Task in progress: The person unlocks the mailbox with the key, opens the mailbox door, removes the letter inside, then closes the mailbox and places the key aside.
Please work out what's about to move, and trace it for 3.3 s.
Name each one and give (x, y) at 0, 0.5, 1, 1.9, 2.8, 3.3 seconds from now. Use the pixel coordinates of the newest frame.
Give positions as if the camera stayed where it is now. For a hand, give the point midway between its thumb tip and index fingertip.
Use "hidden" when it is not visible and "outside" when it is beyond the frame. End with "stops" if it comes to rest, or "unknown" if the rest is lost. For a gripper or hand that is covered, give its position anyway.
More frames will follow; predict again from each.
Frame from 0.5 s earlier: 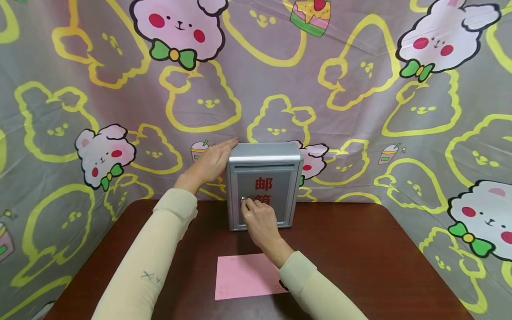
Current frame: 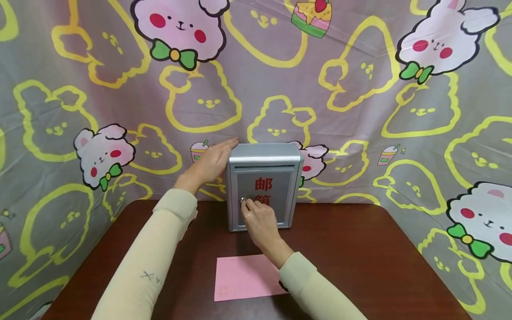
small black-headed key: (245, 203) (244, 203) (245, 204) (258, 218) (298, 248) (303, 256)
right hand: (244, 205) (245, 204) (246, 207) (261, 219) (301, 251) (307, 260)

